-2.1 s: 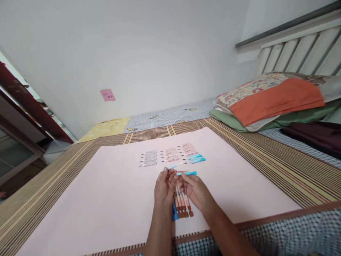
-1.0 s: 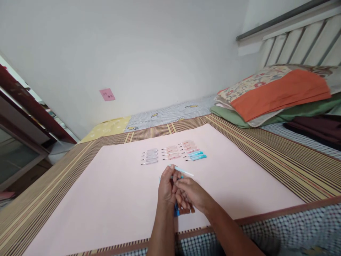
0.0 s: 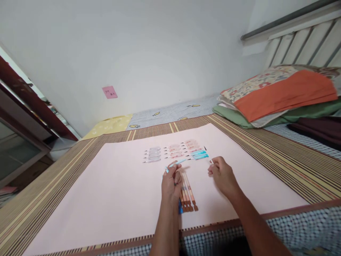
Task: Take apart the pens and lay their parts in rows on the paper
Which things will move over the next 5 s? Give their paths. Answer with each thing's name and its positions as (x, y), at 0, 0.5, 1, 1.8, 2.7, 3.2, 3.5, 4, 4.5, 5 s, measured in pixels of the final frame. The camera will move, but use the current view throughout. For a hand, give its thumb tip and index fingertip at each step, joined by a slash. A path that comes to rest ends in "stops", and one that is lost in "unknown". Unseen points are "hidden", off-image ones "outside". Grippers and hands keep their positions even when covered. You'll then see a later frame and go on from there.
turquoise pen top half: (167, 171) (177, 171) (173, 170) (169, 168) stops
pale blue pen barrel: (181, 162) (191, 167) (203, 163) (201, 158) stops
thin white ink refill: (209, 156) (200, 174) (210, 162) (204, 158) (205, 162) (205, 161) (204, 160) stops
left hand: (177, 164)/(176, 164) (190, 168)/(187, 167) (183, 163)/(182, 163) (179, 163)/(179, 162) stops
right hand: (212, 165)/(209, 164) (202, 169)/(193, 165) (212, 163)/(207, 160) (209, 159)/(206, 158) (210, 161)/(208, 164) (216, 159)/(216, 157) (212, 161)/(212, 159) stops

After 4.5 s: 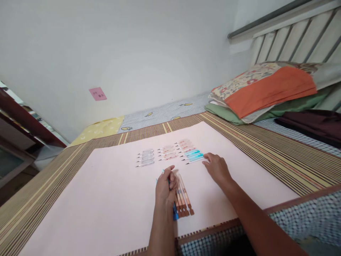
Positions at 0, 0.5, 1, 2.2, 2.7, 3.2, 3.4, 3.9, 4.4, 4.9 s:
turquoise pen top half: (163, 173) (163, 172) (163, 173) (163, 172) (168, 178) (192, 166) (200, 162) (198, 163) stops
left hand: (172, 166)/(174, 167) (172, 166)/(173, 167) (172, 166)/(173, 166) (172, 166)/(174, 166) (157, 162)/(174, 163) (163, 161)/(177, 162) (157, 161)/(168, 162) (160, 163)/(169, 163) (163, 163)/(170, 164) (164, 164)/(171, 164)
right hand: (204, 161)/(203, 158) (207, 161)/(205, 160) (202, 163)/(201, 162) (208, 162)/(204, 159) (191, 165)/(188, 166) unknown

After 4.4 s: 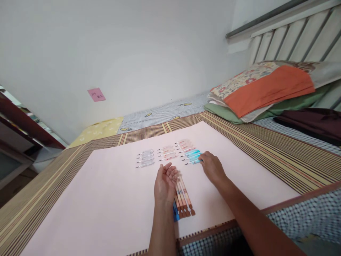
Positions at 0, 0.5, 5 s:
right hand: (202, 161)/(199, 161) (202, 161)/(198, 161) outside

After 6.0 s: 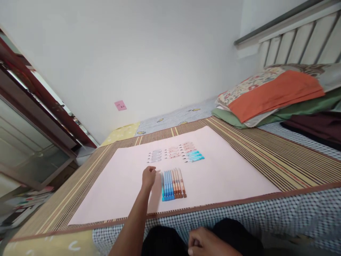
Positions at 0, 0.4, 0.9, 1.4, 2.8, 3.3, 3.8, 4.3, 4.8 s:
turquoise pen top half: (164, 194) (164, 194) (161, 196) hidden (185, 161) (184, 162) (186, 161) (185, 161) (188, 161)
pale blue pen barrel: (163, 178) (163, 178) (162, 179) hidden (174, 168) (174, 169) (176, 170) (178, 169) (178, 168)
right hand: (192, 252)/(192, 254) (188, 254)/outside (189, 253)/(191, 255) (188, 245)/(190, 248) (182, 163)/(186, 171) (181, 164)/(185, 171) (183, 163)/(183, 166) (184, 163)/(185, 168) (186, 161)/(188, 168)

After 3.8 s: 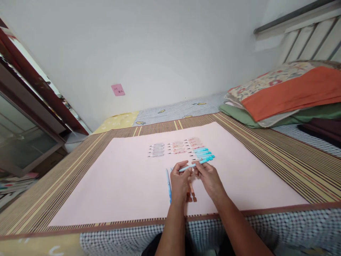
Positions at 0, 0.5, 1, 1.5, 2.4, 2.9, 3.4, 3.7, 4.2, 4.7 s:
turquoise pen top half: (205, 161) (204, 161) (208, 161) (207, 160) (199, 163) (184, 171) (183, 172) (181, 179) (185, 182) (186, 181)
pale blue pen barrel: (186, 169) (190, 169) (190, 167) (188, 166) (178, 162) (182, 164) (176, 162) (175, 160) (187, 163) (186, 162)
thin white ink refill: hidden hidden hidden hidden (184, 155) (191, 161) (181, 159) (182, 156) (197, 161) (220, 166)
left hand: (192, 167)/(189, 164) (188, 164)/(190, 171) (190, 165)/(189, 167) (188, 165)/(186, 167) (173, 160)/(177, 165) (177, 161)/(182, 171) (170, 158)/(176, 174) (170, 159)/(172, 167) (183, 162)/(181, 167) (186, 164)/(184, 160)
right hand: (195, 161)/(192, 164) (196, 161)/(195, 167) (198, 159)/(198, 167) (198, 160)/(194, 161) (195, 162)/(193, 165) (177, 171)/(180, 179) (176, 175)/(178, 185) (186, 173)/(187, 182) (202, 157)/(201, 160) (224, 152)/(218, 152)

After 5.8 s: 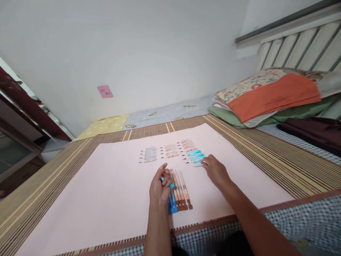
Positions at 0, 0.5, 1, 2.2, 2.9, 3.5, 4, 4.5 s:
right hand: (205, 165)/(202, 164) (205, 163)/(202, 163) (209, 156)/(206, 157) (211, 167)/(209, 169) (202, 165)/(201, 169) (203, 164)/(202, 166) (215, 164)/(210, 163) (211, 164)/(208, 163)

